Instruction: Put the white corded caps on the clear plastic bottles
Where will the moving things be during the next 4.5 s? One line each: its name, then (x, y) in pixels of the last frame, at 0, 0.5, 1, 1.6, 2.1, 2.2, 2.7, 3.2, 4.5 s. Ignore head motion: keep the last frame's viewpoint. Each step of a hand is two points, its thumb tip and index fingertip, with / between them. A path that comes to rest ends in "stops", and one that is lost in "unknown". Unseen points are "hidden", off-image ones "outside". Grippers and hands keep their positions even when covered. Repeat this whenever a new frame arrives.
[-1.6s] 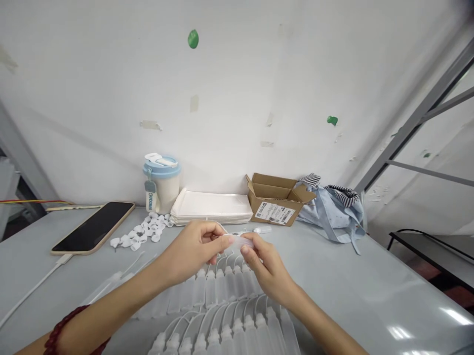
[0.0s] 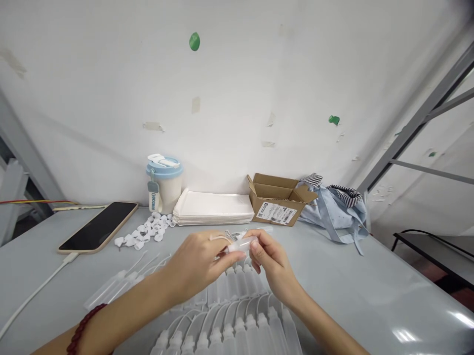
clear plastic bottle: (243, 245) (244, 249) (252, 227) stops
clear plastic bottle: hidden hidden (259, 278) (259, 278) (259, 278) (259, 278) (259, 278) (267, 278) (244, 250)
white cap: (232, 248) (233, 252) (246, 224) stops
white cap: hidden hidden hidden hidden hidden hidden (168, 234) hidden (231, 240)
left hand: (242, 249)/(224, 266) (241, 254)/(215, 274) (231, 236)/(225, 248) (210, 212)/(198, 238) unknown
right hand: (252, 238)/(245, 245) (249, 241)/(243, 243) (263, 221)/(263, 234) (261, 221)/(260, 215) (260, 248)/(261, 255) (262, 258)/(266, 266) (265, 268)/(273, 274) (260, 272)/(279, 284) (248, 239)/(242, 260)

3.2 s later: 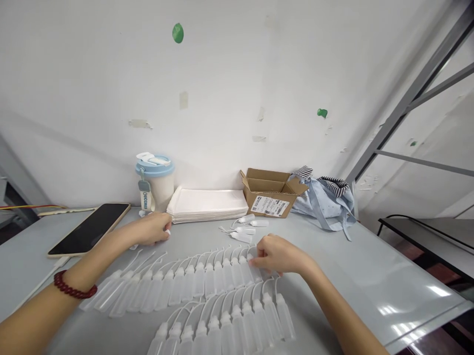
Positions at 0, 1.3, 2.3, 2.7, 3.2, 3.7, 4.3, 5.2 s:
clear plastic bottle: (261, 268) (238, 243) (243, 247) (244, 249) (244, 249) (244, 248) (244, 252) (240, 237)
white cap: hidden (225, 234) (234, 242) (234, 245) (234, 245) (235, 246) (236, 252) (229, 239)
right hand: (254, 263)/(272, 272) (240, 232)/(236, 253) (241, 230)/(242, 252) (240, 230)/(242, 253) (240, 231)/(237, 251) (241, 230)/(237, 250) (239, 234)/(241, 250) (247, 231)/(244, 240)

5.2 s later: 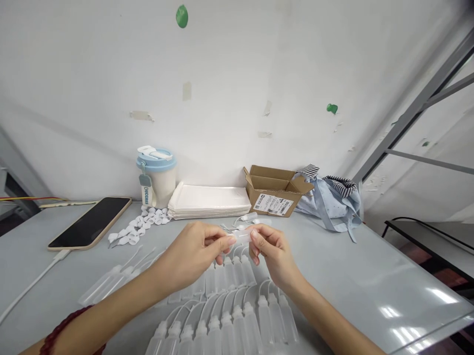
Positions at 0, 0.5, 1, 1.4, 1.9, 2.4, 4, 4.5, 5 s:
clear plastic bottle: (243, 236) (243, 234) (243, 229) (242, 231) (244, 251) (242, 247) (217, 218) stops
white cap: (233, 238) (233, 233) (232, 224) (229, 232) (233, 250) (231, 247) (209, 220) stops
left hand: (236, 236)/(229, 258) (238, 236)/(234, 254) (225, 219)/(216, 244) (238, 235)/(232, 238) (240, 243)/(222, 272) (234, 247)/(219, 264) (159, 209)/(159, 203) (163, 221)/(164, 215) (165, 224)/(160, 223)
right hand: (251, 230)/(248, 239) (253, 225)/(254, 244) (255, 224)/(248, 230) (253, 226)/(247, 237) (246, 232)/(259, 257) (243, 231)/(260, 260) (256, 217)/(264, 237) (254, 222)/(262, 242) (282, 253)/(290, 272)

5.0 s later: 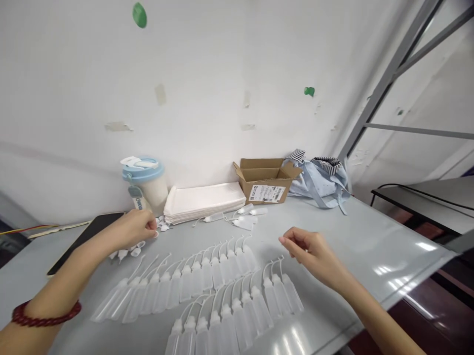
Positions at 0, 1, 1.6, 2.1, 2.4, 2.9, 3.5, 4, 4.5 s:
clear plastic bottle: (293, 295) (295, 289) (274, 241) (240, 220) (234, 221) (230, 231) (232, 236) (234, 239) (234, 242)
white cap: (156, 233) (198, 227) (206, 242) (204, 240) (210, 235) (220, 232) (224, 239) stops
left hand: (165, 231)/(159, 231) (195, 229)/(193, 223) (200, 240)/(207, 240) (210, 239)/(208, 237) (213, 237)/(212, 234) (226, 234)/(227, 234) (230, 239)/(232, 243) (229, 241)/(225, 237) (231, 243)/(227, 241)
right hand: (280, 237)/(289, 253) (288, 281)/(308, 299) (272, 240)/(279, 252) (238, 213)/(240, 223) (239, 217)/(240, 233) (235, 223)/(238, 242) (234, 225)/(239, 247) (235, 228)/(240, 253) (235, 232)/(241, 254)

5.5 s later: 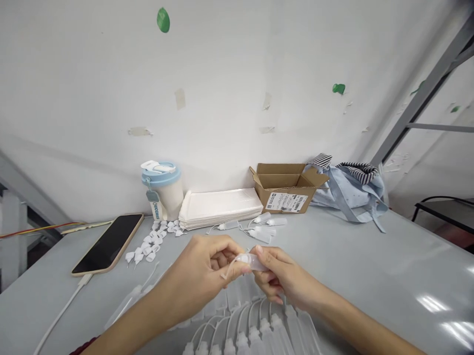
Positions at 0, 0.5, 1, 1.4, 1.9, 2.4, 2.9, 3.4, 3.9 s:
left hand: (252, 264)/(249, 271) (251, 253)/(246, 265) (249, 261)/(251, 253) (249, 259)/(245, 262) (244, 268)/(242, 269) (254, 273)/(250, 268) (249, 251)/(231, 283) (247, 262)/(232, 285) (250, 260)/(230, 288)
right hand: (255, 247)/(262, 274) (256, 246)/(262, 272) (254, 246)/(260, 273) (253, 247)/(262, 273) (253, 249)/(259, 275) (255, 250)/(265, 276) (254, 267)/(246, 253) (257, 252)/(271, 281) (254, 264)/(250, 273)

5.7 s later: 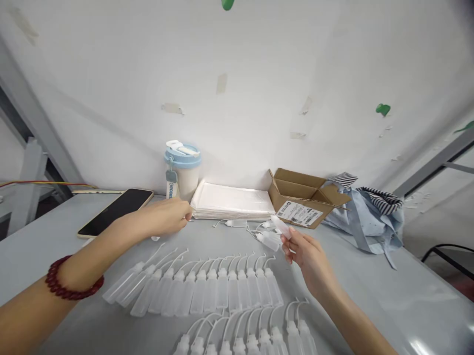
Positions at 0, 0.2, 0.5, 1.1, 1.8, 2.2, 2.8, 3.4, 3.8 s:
clear plastic bottle: (281, 227) (275, 225) (265, 232) stops
clear plastic bottle: (308, 340) (308, 340) (308, 340) (308, 340) (308, 340) (313, 349) (313, 290) (302, 263) (286, 241)
white cap: (275, 220) (266, 224) stops
white cap: hidden hidden hidden (188, 216) (184, 225) (186, 224) (181, 227) (190, 231) (227, 236)
right hand: (287, 225)/(286, 241) (284, 225)/(281, 224) (284, 228)/(283, 226) (306, 281)/(331, 295) (310, 347)/(335, 348) (311, 346)/(337, 348) (308, 284)/(321, 288) (304, 271)/(311, 273) (285, 245)/(278, 246)

